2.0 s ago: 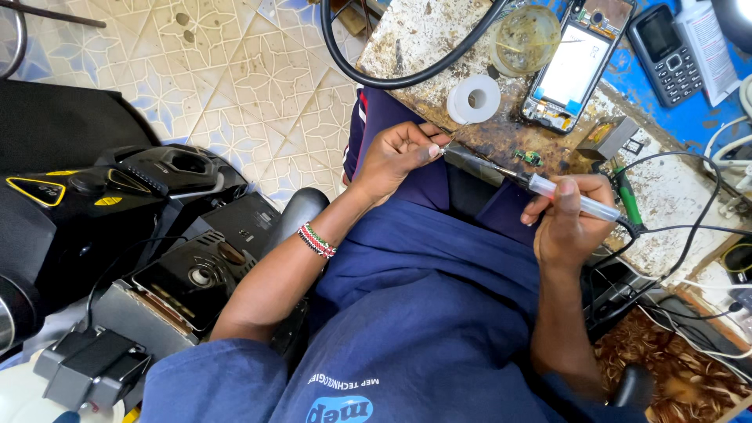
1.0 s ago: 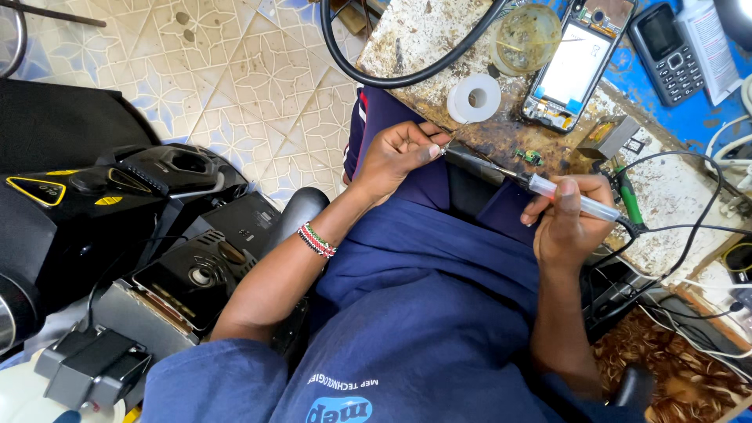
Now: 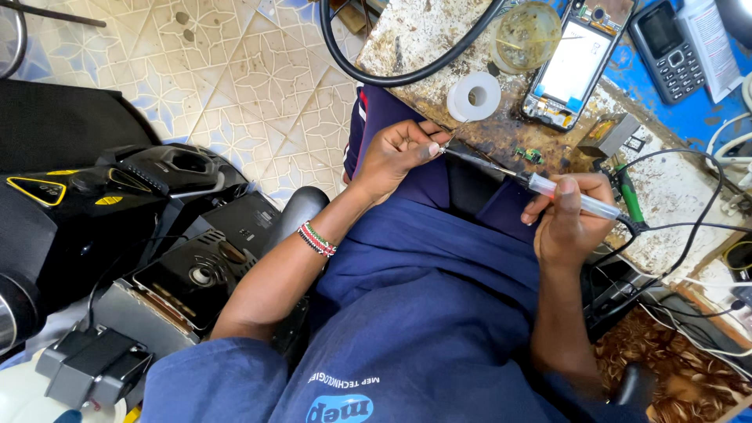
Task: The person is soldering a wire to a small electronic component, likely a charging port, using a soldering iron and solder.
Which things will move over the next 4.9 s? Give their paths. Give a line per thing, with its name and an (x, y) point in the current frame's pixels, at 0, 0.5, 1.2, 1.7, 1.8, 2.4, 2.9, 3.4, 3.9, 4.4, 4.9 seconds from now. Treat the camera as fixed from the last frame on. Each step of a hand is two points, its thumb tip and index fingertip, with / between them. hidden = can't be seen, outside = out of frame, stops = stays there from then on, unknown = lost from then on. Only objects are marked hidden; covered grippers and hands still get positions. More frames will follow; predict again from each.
soldering iron with clear handle: (543, 183) (543, 183) (542, 183) (543, 185) (543, 185) (586, 203) (656, 255) (666, 283) (722, 341) (708, 331) (719, 324)
small metal charging port on black plug: (441, 149) (441, 150) (441, 150) (440, 149) (440, 149) (441, 150) (533, 226) (614, 293) (641, 352) (625, 338) (624, 324)
left hand: (436, 150)/(426, 147) (436, 150)/(426, 147) (436, 150)/(426, 148) (436, 150)/(425, 148) (436, 150)/(425, 148) (439, 151)/(436, 149) (522, 231)/(523, 222) (599, 297)/(593, 284) (615, 344)/(616, 339) (619, 326)/(600, 338) (616, 308)/(582, 345)
right hand: (567, 178)/(559, 189) (567, 178)/(559, 188) (567, 178)/(560, 189) (566, 179)/(558, 189) (566, 179)/(558, 190) (623, 206)/(605, 196) (646, 292)/(628, 256) (587, 297)/(643, 300) (616, 355)/(691, 361) (615, 337)/(677, 350) (625, 331)/(715, 351)

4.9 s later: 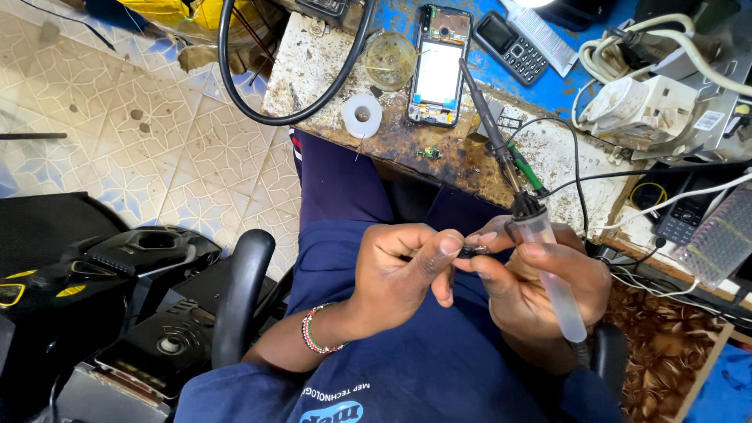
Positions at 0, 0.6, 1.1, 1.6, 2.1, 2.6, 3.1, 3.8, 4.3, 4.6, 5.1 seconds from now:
soldering iron with clear handle: (535, 229) (532, 228) (521, 210) (514, 207) (510, 203) (532, 208) (504, 225) (489, 238) (487, 234) (532, 236) (518, 233)
small metal charging port on black plug: (472, 251) (471, 252) (474, 251) (474, 251) (474, 241) (465, 243) (465, 247) (460, 251) (456, 246) (442, 238) (449, 235)
left hand: (456, 238)/(453, 282) (454, 237)/(457, 279) (456, 243)/(451, 275) (458, 244)/(450, 275) (460, 238)/(453, 257) (451, 236)/(450, 252) (450, 251)/(450, 236) (445, 251)/(451, 248) (442, 240)/(444, 237) (433, 236)/(426, 234) (440, 238)/(434, 233)
right hand: (480, 260)/(534, 250) (488, 260)/(532, 248) (499, 249)/(527, 227) (498, 252)/(527, 221) (494, 238)/(515, 215) (510, 239)/(531, 227) (467, 264)/(498, 245) (458, 269)/(479, 257) (457, 269)/(477, 252) (532, 293)/(523, 238) (514, 278)/(510, 242)

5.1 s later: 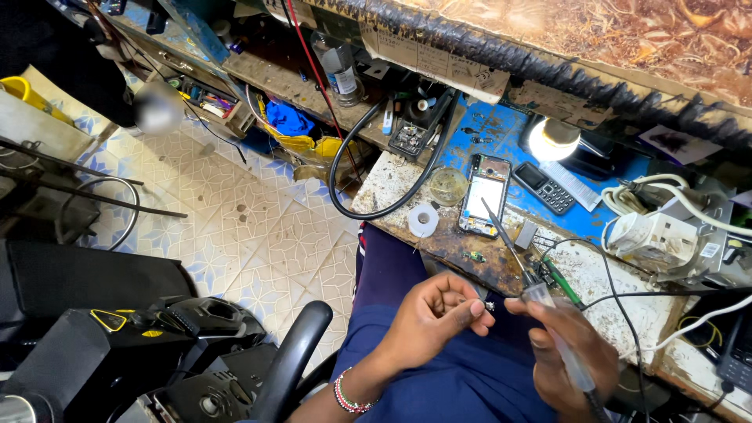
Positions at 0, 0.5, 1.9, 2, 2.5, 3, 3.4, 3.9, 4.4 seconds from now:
soldering iron with clear handle: (538, 298) (540, 293) (585, 328) stops
small metal charging port on black plug: (488, 305) (476, 302) (452, 277) stops
left hand: (480, 306)/(475, 304) (463, 303)/(463, 298) (445, 278)/(437, 279) stops
right hand: (536, 334)/(533, 306) (535, 340)/(535, 300) (616, 336)/(614, 326) stops

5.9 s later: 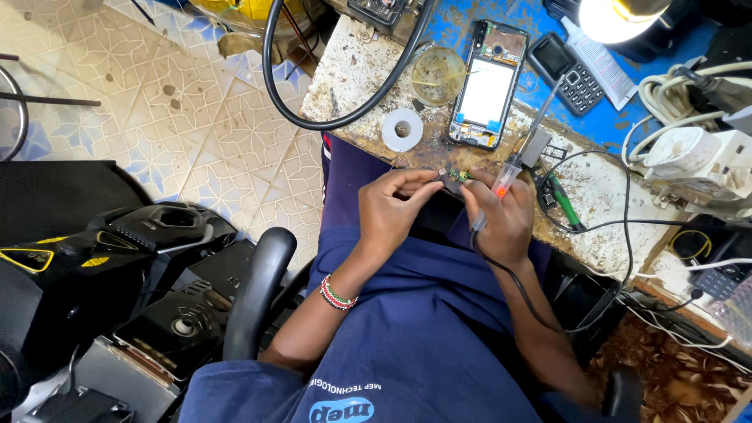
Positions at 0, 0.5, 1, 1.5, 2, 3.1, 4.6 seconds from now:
soldering iron with clear handle: (508, 176) (508, 184) (506, 187) (506, 187) (505, 187) (505, 189) (510, 195)
small metal charging port on black plug: (443, 174) (445, 183) (450, 187) (450, 185) (449, 187) (444, 186) (450, 196)
small green circuit board: (461, 176) (461, 180) (460, 187) (459, 187) (459, 189) (458, 198) (460, 198)
left hand: (440, 185)/(434, 172) (441, 194)/(429, 179) (447, 195)/(446, 197) (444, 195)/(446, 197) (442, 195)/(443, 196) (442, 191)/(449, 206) (447, 201)/(453, 220)
right hand: (466, 183)/(467, 178) (463, 188)/(467, 185) (458, 193)/(467, 190) (457, 193)/(467, 190) (458, 194)/(466, 191) (460, 200)/(464, 196) (462, 204)/(467, 198)

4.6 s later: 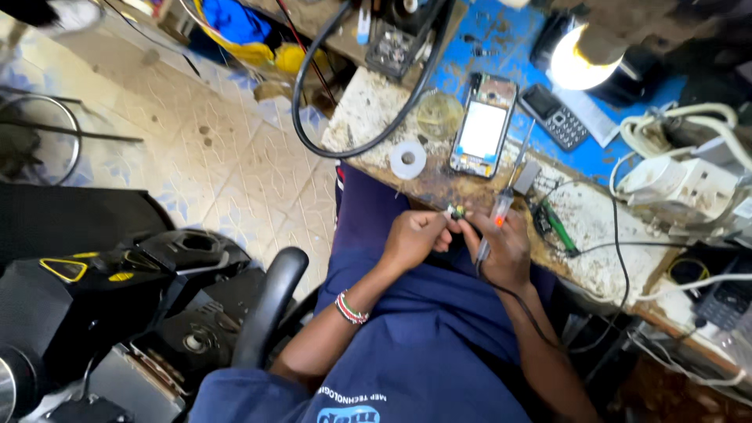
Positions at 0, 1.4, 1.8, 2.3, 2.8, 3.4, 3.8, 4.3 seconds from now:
soldering iron with clear handle: (503, 207) (457, 229) (453, 224) (452, 222) (515, 234) (530, 241) stops
right hand: (460, 216)/(464, 210) (466, 238)/(472, 228) (462, 230)/(467, 222) (463, 228)/(466, 220) (535, 237)/(537, 232) (552, 241)/(551, 239) stops

